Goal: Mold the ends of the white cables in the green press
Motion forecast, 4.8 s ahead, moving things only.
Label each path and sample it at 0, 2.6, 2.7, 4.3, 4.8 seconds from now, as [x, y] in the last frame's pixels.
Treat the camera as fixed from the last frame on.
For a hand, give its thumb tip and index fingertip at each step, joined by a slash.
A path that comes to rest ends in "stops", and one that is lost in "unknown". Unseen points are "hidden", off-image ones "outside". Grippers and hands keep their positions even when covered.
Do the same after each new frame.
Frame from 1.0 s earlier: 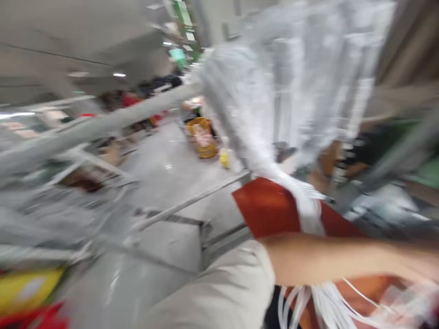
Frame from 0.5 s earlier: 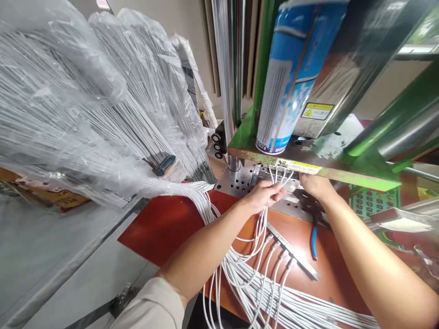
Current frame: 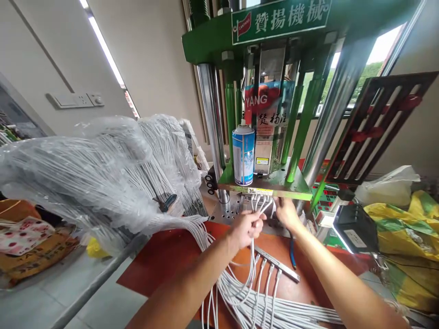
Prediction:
bunch of four white cables: [265, 288] [265, 233] [265, 232] [264, 227] [267, 229]
left hand: [265, 211]/[264, 220] [260, 207]/[262, 202] [257, 205]/[261, 199] [253, 208]/[256, 196] [185, 298]/[203, 272]

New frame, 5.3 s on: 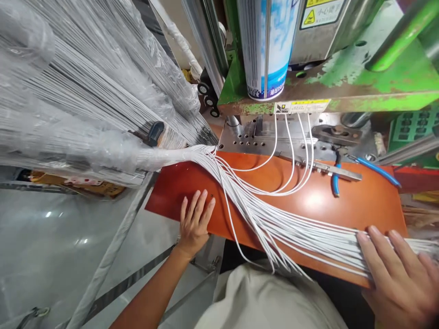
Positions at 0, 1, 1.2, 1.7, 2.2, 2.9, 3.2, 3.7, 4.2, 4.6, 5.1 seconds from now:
metal jig bar with pins: [329, 169] [329, 169] [329, 169] [328, 169] [327, 169] [324, 185] [320, 184] [319, 184] stops
bunch of four white cables: [296, 154] [283, 165] [243, 164] [260, 146] stops
bunch of four white cables: hidden hidden hidden hidden [281, 228] [298, 218] [301, 223] [303, 226] [299, 228] [296, 227] [292, 229]
left hand: [204, 217]/[215, 200] [302, 172]/[304, 157] [248, 150]/[248, 153] unknown
right hand: [357, 270]/[362, 238] [293, 213]/[297, 225] [298, 206]/[299, 221] unknown

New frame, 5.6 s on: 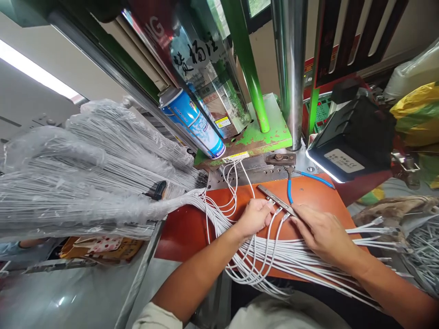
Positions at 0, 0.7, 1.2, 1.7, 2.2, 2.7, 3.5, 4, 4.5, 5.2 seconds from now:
metal jig bar with pins: [279, 201] [276, 203] [278, 202] [276, 205] [276, 204] [276, 201] [275, 203] [273, 210] stops
bunch of four white cables: [235, 179] [235, 179] [235, 179] [235, 179] [235, 179] [235, 179] [235, 179] [235, 179] [236, 172] [247, 202]
left hand: [275, 202]/[274, 212] [267, 203]/[263, 211] [267, 200]/[263, 210] [276, 215]/[271, 219] [276, 217]/[274, 225] [276, 213]/[275, 219] [282, 221]/[273, 224] [248, 186]/[245, 182] [234, 163]/[236, 163] [239, 210]/[244, 225]
right hand: [294, 219]/[291, 218] [292, 220]/[287, 216] [294, 218]/[289, 215] [293, 219]/[288, 214] [292, 219]/[288, 217] [292, 219]/[289, 218] [290, 218]/[288, 215] [275, 174]/[272, 159] [246, 136]/[251, 133] [280, 172]/[285, 179]

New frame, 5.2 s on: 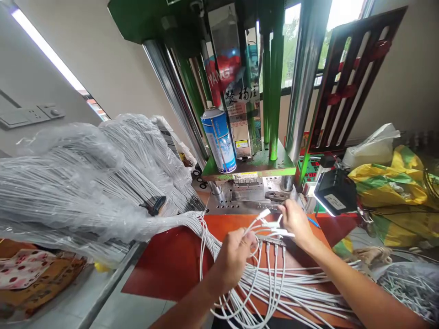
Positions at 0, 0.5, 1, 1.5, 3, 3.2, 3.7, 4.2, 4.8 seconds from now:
metal jig bar with pins: [280, 208] [280, 225] [275, 216] stops
bunch of four white cables: [270, 270] [270, 270] [271, 267] [266, 266] [255, 209] [254, 215] [251, 207] stops
left hand: [255, 232]/[254, 249] [252, 228]/[247, 235] [276, 245]/[270, 243] [276, 260]/[276, 264] [247, 193]/[250, 184] [247, 192]/[250, 182] [209, 289]/[209, 252] [185, 286]/[201, 257] [225, 287]/[220, 249]
right hand: [281, 206]/[283, 213] [288, 223]/[280, 229] [314, 257]/[306, 245] [287, 253]/[285, 248] [255, 189]/[252, 183] [252, 190]/[250, 185] [274, 243]/[266, 215] [325, 306]/[302, 271] [307, 295]/[297, 262]

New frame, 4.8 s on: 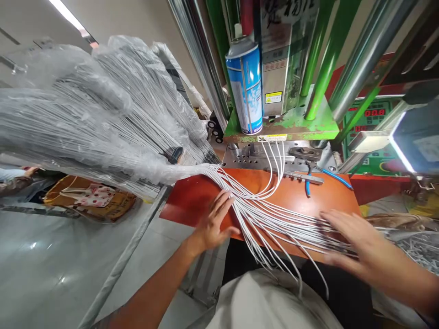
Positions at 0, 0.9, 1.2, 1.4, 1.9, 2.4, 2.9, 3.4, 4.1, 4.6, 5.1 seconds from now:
metal jig bar with pins: [302, 177] [302, 177] [302, 177] [302, 177] [298, 179] [297, 188] [299, 187] [298, 187] [299, 188] [297, 187] [296, 190]
bunch of four white cables: hidden [294, 244] [294, 238] [301, 222] [275, 209] [282, 217] [282, 217] [278, 216] stops
left hand: [240, 227]/[236, 198] [278, 249]/[270, 250] [299, 246]/[290, 256] [321, 221]/[310, 237] [298, 187]/[291, 194] [310, 196]/[301, 205] [309, 193]/[300, 203] [304, 192]/[297, 201] [302, 185]/[291, 195] [281, 179]/[277, 187] [286, 185]/[280, 193]

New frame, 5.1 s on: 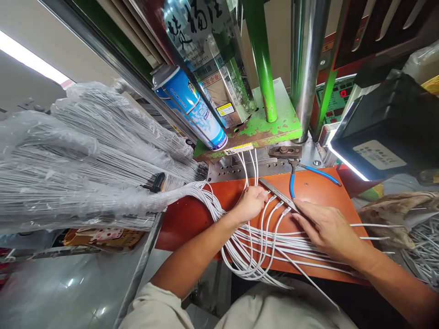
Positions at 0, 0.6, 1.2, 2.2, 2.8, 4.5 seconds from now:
metal jig bar with pins: [281, 196] [278, 197] [276, 202] [274, 200] [273, 200] [276, 205]
bunch of four white cables: [250, 170] [250, 170] [250, 170] [245, 176] [246, 178] [246, 173]
left hand: [271, 191]/[266, 202] [264, 206]/[262, 212] [286, 218]/[280, 221] [250, 151]/[257, 157] [249, 151]/[257, 157] [239, 142]/[248, 151]
right hand: [295, 216]/[290, 211] [293, 213]/[291, 210] [292, 212]/[289, 208] [296, 207]/[291, 206] [297, 208]/[292, 206] [246, 128]/[252, 123]

